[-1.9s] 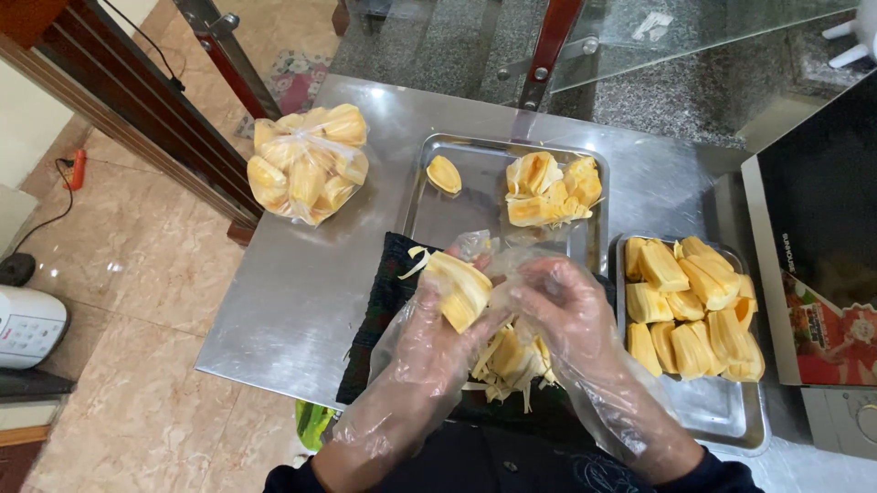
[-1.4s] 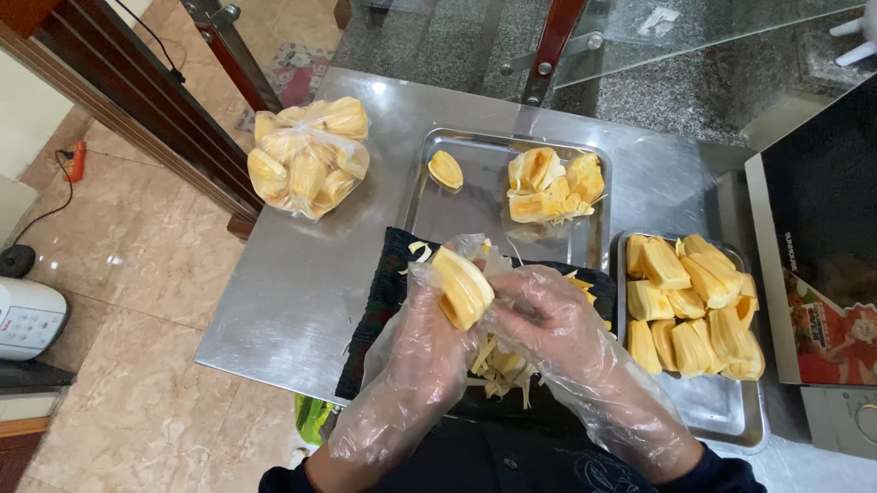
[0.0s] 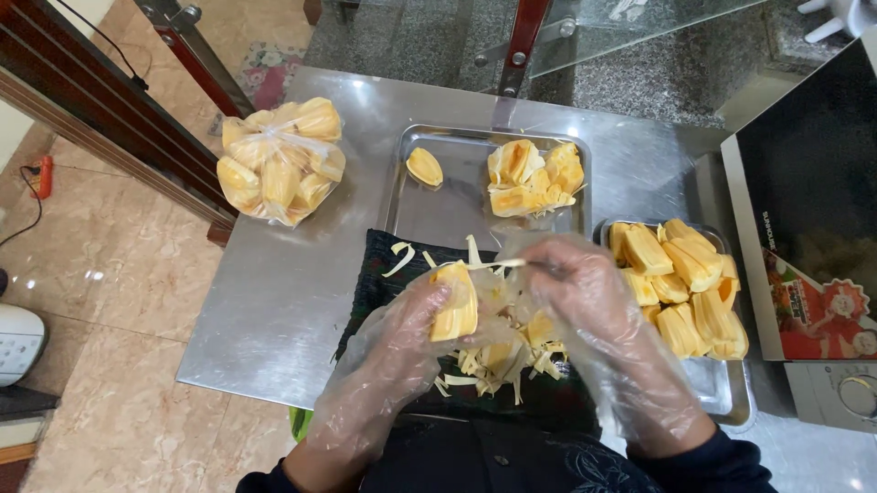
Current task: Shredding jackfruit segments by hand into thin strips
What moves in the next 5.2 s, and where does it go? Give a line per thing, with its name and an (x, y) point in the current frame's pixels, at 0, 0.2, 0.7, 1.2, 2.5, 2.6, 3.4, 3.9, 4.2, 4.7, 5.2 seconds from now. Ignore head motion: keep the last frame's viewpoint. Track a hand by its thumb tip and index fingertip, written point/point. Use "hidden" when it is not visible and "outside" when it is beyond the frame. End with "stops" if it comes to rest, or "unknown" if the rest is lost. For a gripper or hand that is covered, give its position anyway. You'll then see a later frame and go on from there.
large yellow jackfruit pod: (454, 301) (438, 300) (437, 281) (441, 287) (431, 279) (432, 277) (429, 277) (431, 272) stops
left hand: (448, 284)/(470, 286) (420, 279)/(455, 272) (423, 279)/(437, 244) (426, 287)/(442, 251) (384, 257)/(429, 247) (372, 259)/(424, 242) (407, 273)/(425, 243) (405, 267)/(429, 241) (417, 267)/(423, 234) (419, 259)/(456, 251) (436, 272)/(418, 241)
right hand: (517, 278)/(507, 264) (545, 262)/(540, 246) (465, 300)/(465, 282) (468, 304)/(473, 297) (485, 313)/(501, 303) (487, 312)/(505, 310) (505, 309)/(491, 277) (509, 309)/(500, 287) (463, 305)/(459, 290) (467, 302)/(471, 302) (471, 293)/(477, 297)

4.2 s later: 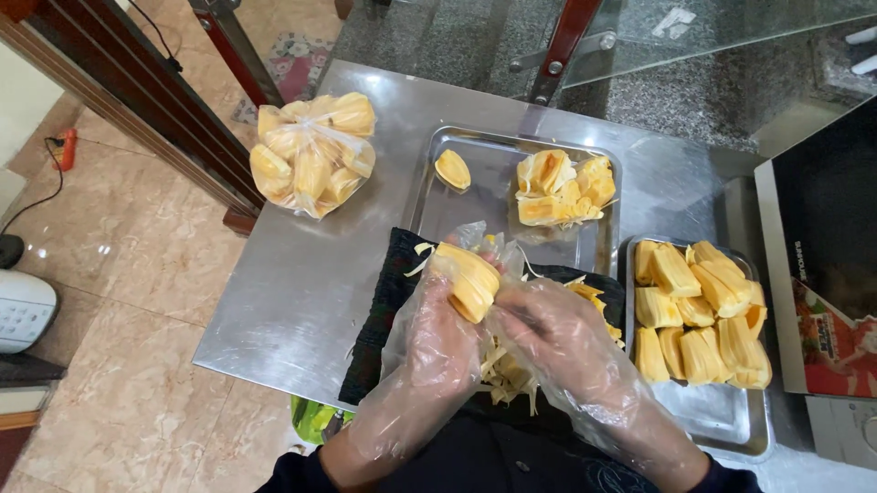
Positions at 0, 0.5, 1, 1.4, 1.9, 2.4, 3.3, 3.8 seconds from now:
large yellow jackfruit pod: (466, 281) (469, 281) (467, 282) (472, 278) (469, 282) (481, 296) (457, 288) (469, 286)
left hand: (448, 275)/(454, 242) (451, 267)/(487, 261) (466, 281)/(448, 248) (480, 273)/(470, 238) (481, 275)/(456, 246) (484, 290)/(482, 255) (429, 263)/(469, 259) (448, 276)/(467, 265)
right hand: (496, 318)/(492, 303) (498, 315)/(502, 316) (500, 305)/(505, 310) (504, 317)/(488, 312) (488, 310)/(500, 309) (562, 297)/(551, 297) (530, 329)/(531, 300) (516, 357)/(496, 309)

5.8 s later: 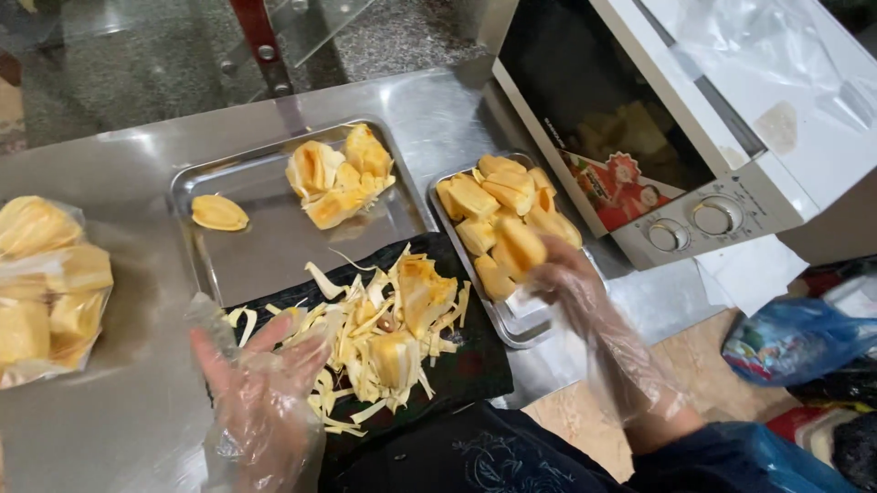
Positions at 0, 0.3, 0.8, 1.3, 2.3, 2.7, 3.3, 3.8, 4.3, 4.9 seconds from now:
yellow jackfruit pod: (393, 363) (393, 363) (393, 363) (390, 352) (350, 334) (326, 320) (316, 326) (317, 325) (324, 325) (336, 336)
left hand: (243, 368)/(206, 306) (283, 359)/(218, 314) (245, 382)/(206, 337) (245, 397)/(177, 366) (297, 345)/(330, 312) (286, 339)/(312, 307) (268, 337)/(291, 306) (272, 333)/(294, 305) (286, 334)/(303, 307) (302, 329)/(322, 309)
right hand: (528, 277)/(511, 244) (537, 261)/(544, 230) (533, 237)/(564, 186) (372, 380)/(371, 322) (352, 386)/(325, 307) (343, 356)/(328, 325) (370, 329)/(330, 295) (343, 359)/(329, 341) (348, 349)/(342, 326) (391, 325)/(370, 313)

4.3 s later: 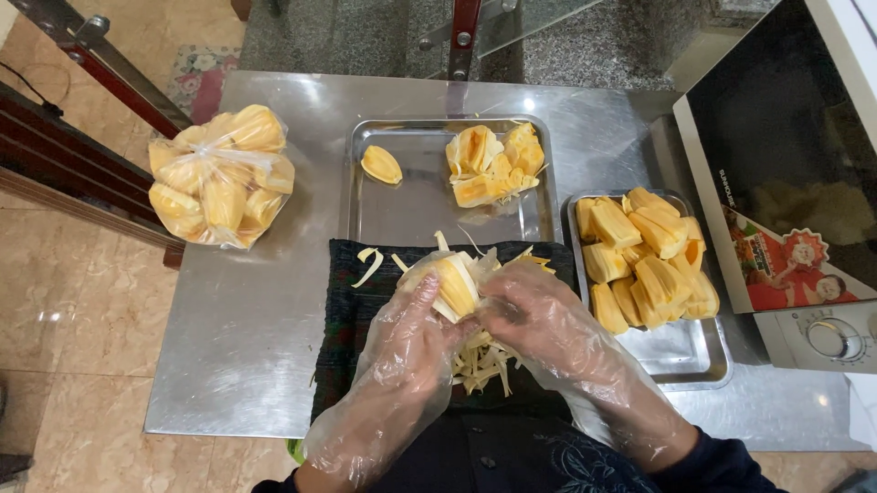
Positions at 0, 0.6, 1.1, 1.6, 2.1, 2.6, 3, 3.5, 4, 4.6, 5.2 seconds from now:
yellow jackfruit pod: (449, 286) (453, 301) (434, 293) (443, 289) (432, 300) (403, 300) (448, 296) (444, 279) (447, 279) (448, 286) (456, 287)
left hand: (434, 278)/(448, 262) (443, 280)/(458, 271) (402, 263)/(432, 255) (411, 275)/(423, 267) (404, 272)/(441, 272) (370, 271)/(418, 259) (419, 282)/(431, 256) (417, 287)/(446, 273) (415, 262)/(452, 256) (443, 285)/(445, 262) (455, 306)/(460, 274)
right hand: (477, 313)/(483, 290) (517, 309)/(503, 290) (483, 323)/(494, 289) (487, 313)/(468, 289) (508, 282)/(492, 269) (483, 320)/(483, 282) (477, 312)/(459, 285) (469, 296)/(466, 279) (484, 311)/(480, 295) (483, 317)/(474, 302) (516, 302)/(501, 297)

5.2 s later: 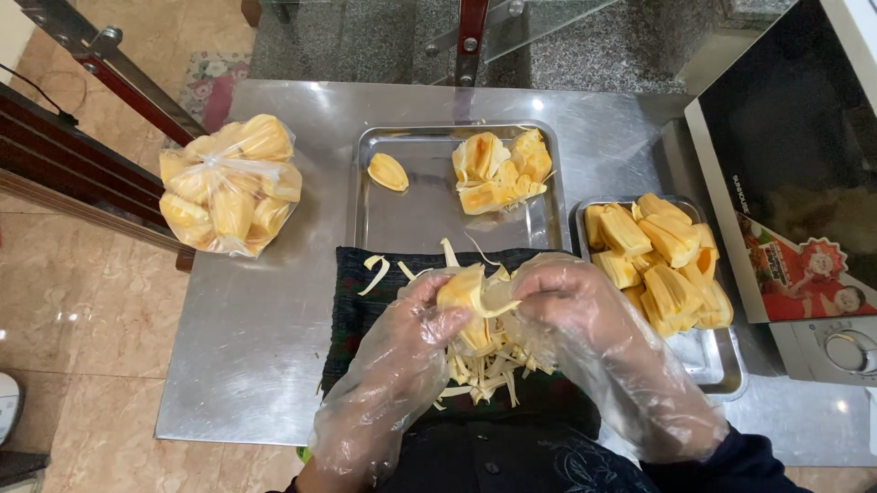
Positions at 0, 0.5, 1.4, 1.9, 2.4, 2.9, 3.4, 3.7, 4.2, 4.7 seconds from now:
yellow jackfruit pod: (465, 293) (469, 296) (443, 288) (438, 283) (458, 293) (452, 309) (405, 299) (394, 287) (469, 302) (592, 335)
left hand: (464, 313)/(469, 280) (491, 343)/(462, 277) (445, 316)/(435, 256) (441, 313)/(436, 253) (459, 316)/(454, 262) (441, 318)/(460, 271) (389, 296)/(442, 264) (374, 278)/(436, 250) (496, 340)/(436, 235) (558, 403)/(507, 270)
right hand: (526, 308)/(510, 303) (519, 310)/(505, 303) (549, 284)/(538, 277) (504, 324)/(515, 322) (491, 310)/(483, 299) (515, 292)/(505, 302) (529, 294)/(523, 297) (499, 340)/(518, 325) (517, 314)/(514, 250) (616, 338)/(608, 301)

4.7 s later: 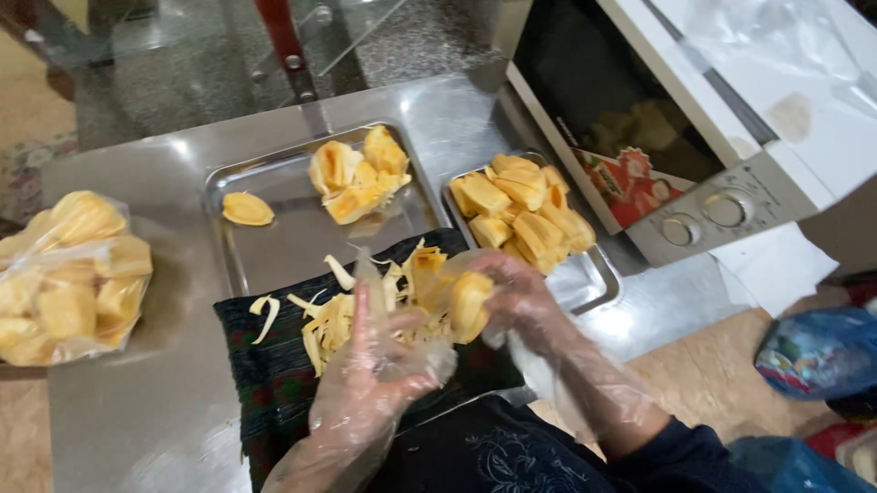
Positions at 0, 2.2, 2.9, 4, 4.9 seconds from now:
yellow jackfruit pod: (469, 305) (479, 279) stops
narrow pale jackfruit piece: hidden hidden (333, 336) (310, 342) (272, 356)
left hand: (440, 382)/(354, 278) (236, 370)/(245, 362) (359, 366)/(357, 354) (329, 370)/(329, 363) (285, 374)/(291, 374)
right hand: (483, 300)/(469, 270) (396, 314)/(395, 317) (387, 303)/(376, 295) (370, 313)/(365, 315) (359, 313)/(338, 303)

